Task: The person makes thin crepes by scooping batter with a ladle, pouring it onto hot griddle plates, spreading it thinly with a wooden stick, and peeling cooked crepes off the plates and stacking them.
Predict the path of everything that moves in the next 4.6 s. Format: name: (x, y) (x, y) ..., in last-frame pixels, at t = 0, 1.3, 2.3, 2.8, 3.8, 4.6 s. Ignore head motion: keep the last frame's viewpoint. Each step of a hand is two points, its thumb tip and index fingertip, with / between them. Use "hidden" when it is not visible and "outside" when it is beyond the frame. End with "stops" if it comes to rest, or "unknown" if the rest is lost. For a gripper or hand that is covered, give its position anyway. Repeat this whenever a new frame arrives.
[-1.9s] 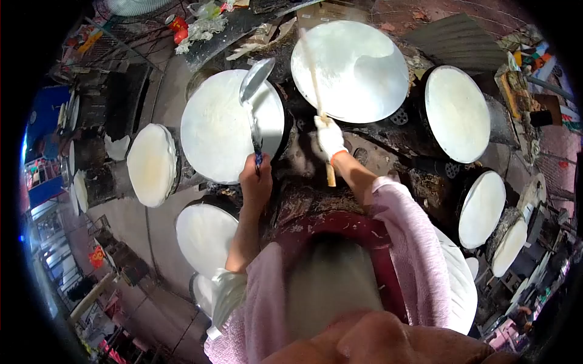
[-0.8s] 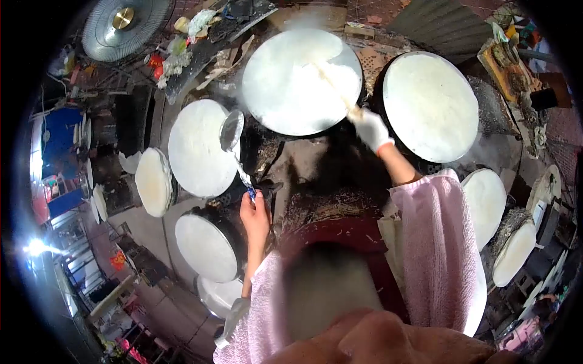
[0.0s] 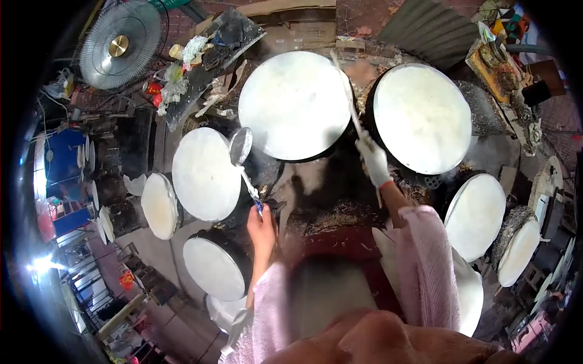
metal ladle with blue handle: (247, 180) (243, 128) (429, 222) (464, 203) (506, 263) (514, 213)
long flat wooden stick: (356, 123) (302, 151) (472, 192) (543, 225) (515, 289) (479, 253)
thin round crepe: (475, 217) (475, 217) (475, 217) (504, 241) (518, 253) (518, 253)
left hand: (266, 204)/(267, 211) (239, 131)/(244, 134) (410, 225)/(413, 236) (451, 208)/(450, 217) (501, 268)/(497, 272) (500, 227)/(502, 218)
right hand: (359, 141)/(358, 139) (309, 163)/(310, 160) (455, 213)/(473, 214) (523, 258)/(528, 254) (509, 285)/(509, 287) (462, 266)/(461, 261)

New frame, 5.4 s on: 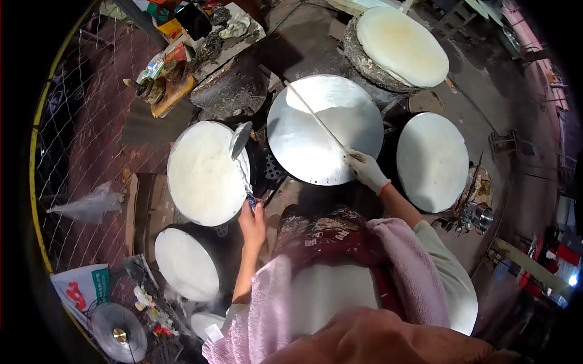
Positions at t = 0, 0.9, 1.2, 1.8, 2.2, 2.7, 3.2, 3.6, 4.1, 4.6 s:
metal ladle with blue handle: (244, 175) (261, 211) (263, 220) (272, 160) (309, 205) (245, 219) (251, 249) (277, 255) (288, 252) (283, 260)
long flat wooden stick: (328, 131) (338, 106) (332, 138) (333, 109) (353, 166) (297, 174) (347, 175) (354, 157) (363, 118) (364, 112)
left hand: (257, 203)/(257, 203) (281, 230)/(281, 231) (282, 237)/(283, 239) (280, 185)/(274, 189) (310, 237)/(306, 237) (264, 246)/(262, 243) (269, 266)/(269, 264) (298, 267)/(298, 266) (312, 266)/(312, 265) (310, 270)/(309, 269)
right hand: (349, 158)/(347, 154) (374, 128)/(367, 122) (376, 144)/(367, 140) (375, 125)/(368, 118) (397, 172)/(388, 162) (305, 194)/(308, 194) (348, 192)/(353, 193) (372, 184)/(378, 183) (382, 147)/(389, 134) (382, 159)/(382, 144)

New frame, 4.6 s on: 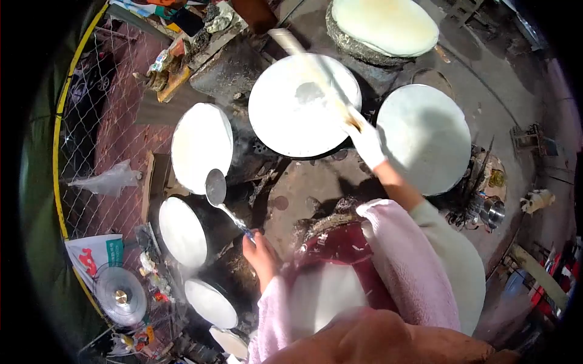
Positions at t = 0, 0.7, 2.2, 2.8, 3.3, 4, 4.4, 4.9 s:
metal ladle with blue handle: (232, 217) (231, 198) (261, 159) (243, 299) (265, 338) (275, 342) (307, 358) outside
long flat wooden stick: (323, 80) (344, 126) (328, 139) (283, 191) (213, 140) (178, 120) (135, 210) (186, 362)
thin round crepe: (202, 147) (202, 147) (202, 147) (202, 147) (202, 147) (202, 147) (179, 179) (212, 325)
left hand: (258, 232)/(258, 231) (252, 213)/(254, 213) (252, 176)/(258, 174) (249, 305)/(254, 303) (270, 341)/(269, 337) (282, 347)/(277, 342) (315, 357)/(309, 356) (360, 362)/(356, 362)
right hand: (346, 126)/(349, 111) (353, 149)/(353, 142) (345, 166)/(343, 162) (323, 206)/(321, 192) (234, 152)/(240, 143) (203, 136)/(201, 125) (169, 199)/(157, 194) (194, 350)/(192, 350)

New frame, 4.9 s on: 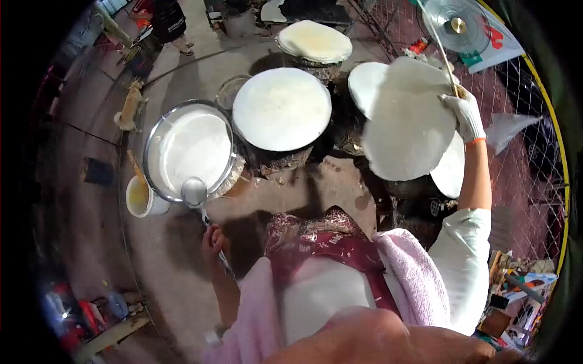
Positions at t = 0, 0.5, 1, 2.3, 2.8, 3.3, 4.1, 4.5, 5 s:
metal ladle with blue handle: (205, 221) (207, 200) (215, 179) (208, 134) (217, 183) (141, 168) (311, 190) (463, 269) (477, 260)
long flat wooden stick: (445, 59) outside (295, 34) (263, 154) (243, 207) (241, 216) (361, 245) (408, 305) (462, 278)
thin round crepe: (410, 118) (334, 45) (324, 28) (322, 44) stops
left hand: (207, 228)/(213, 226) (209, 210)/(214, 204) (217, 187)/(224, 181) (205, 147)/(203, 150) (216, 187)/(221, 193) (138, 181)/(146, 185) (299, 188)/(296, 202) (463, 263)/(457, 270) (474, 264)/(470, 263)
right hand: (444, 97)/(442, 90) (352, 8)/(349, 6) (315, 33)/(311, 30) (272, 188)/(282, 177) (254, 234)/(261, 231) (262, 251)/(264, 232) (336, 277)/(348, 276) (382, 316)/(387, 318) (447, 282)/(448, 287)

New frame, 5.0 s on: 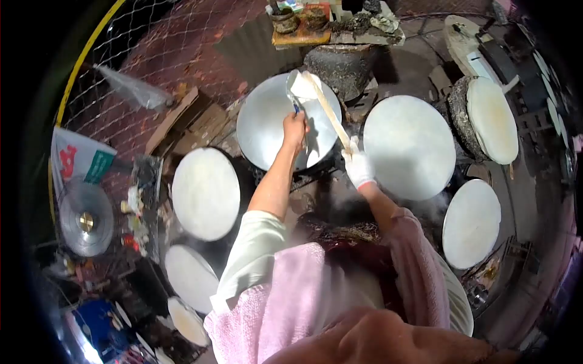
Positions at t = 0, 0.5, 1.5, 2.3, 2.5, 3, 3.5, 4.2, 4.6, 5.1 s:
metal ladle with blue handle: (296, 106) (227, 113) (223, 164) (228, 191) (224, 178) (237, 151) (251, 173) (200, 213) (217, 209) (239, 202)
long flat wooden stick: (333, 118) (319, 114) (290, 110) (289, 118) (288, 100) (280, 116) (297, 142) (272, 170) (304, 162) (312, 151)
left hand: (304, 112)/(305, 119) (238, 138)/(237, 137) (235, 180)/(238, 183) (240, 202)/(243, 207) (236, 189)/(235, 195) (241, 173)/(237, 176) (250, 198)/(248, 194) (212, 232)/(213, 231) (232, 228)/(233, 227) (251, 222)/(251, 221)
right hand: (346, 152)/(355, 137) (325, 143)/(328, 138) (322, 122)/(324, 121) (329, 115)/(327, 116) (319, 102)/(318, 101) (314, 111)/(315, 113) (306, 169)/(304, 174) (288, 183)/(295, 183) (313, 173)/(321, 176) (339, 169)/(345, 159)

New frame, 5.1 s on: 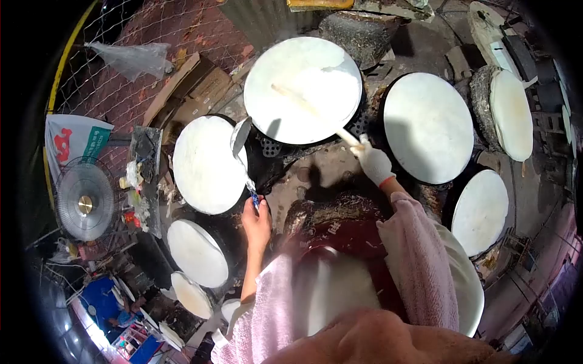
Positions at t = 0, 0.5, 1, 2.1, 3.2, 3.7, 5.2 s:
metal ladle with blue handle: (248, 178) (247, 188) (273, 106) (263, 113) (229, 344) outside outside
long flat wooden stick: (328, 123) (296, 57) (367, 99) (354, 99) (205, 277) (218, 310) (201, 335)
thin round crepe: (245, 319) (245, 319) (245, 319) (245, 319) (245, 319) (245, 319) (180, 328)
left hand: (262, 201)/(262, 199) (262, 209)/(262, 209) (283, 123)/(283, 130) (257, 132)/(268, 132) (239, 348)/(240, 345) outside outside
right hand: (357, 144)/(363, 134) (342, 96)/(346, 85) (372, 130)/(370, 126) (356, 134)/(357, 129) (226, 279)/(223, 273) (232, 312)/(220, 300) (186, 324)/(187, 332)

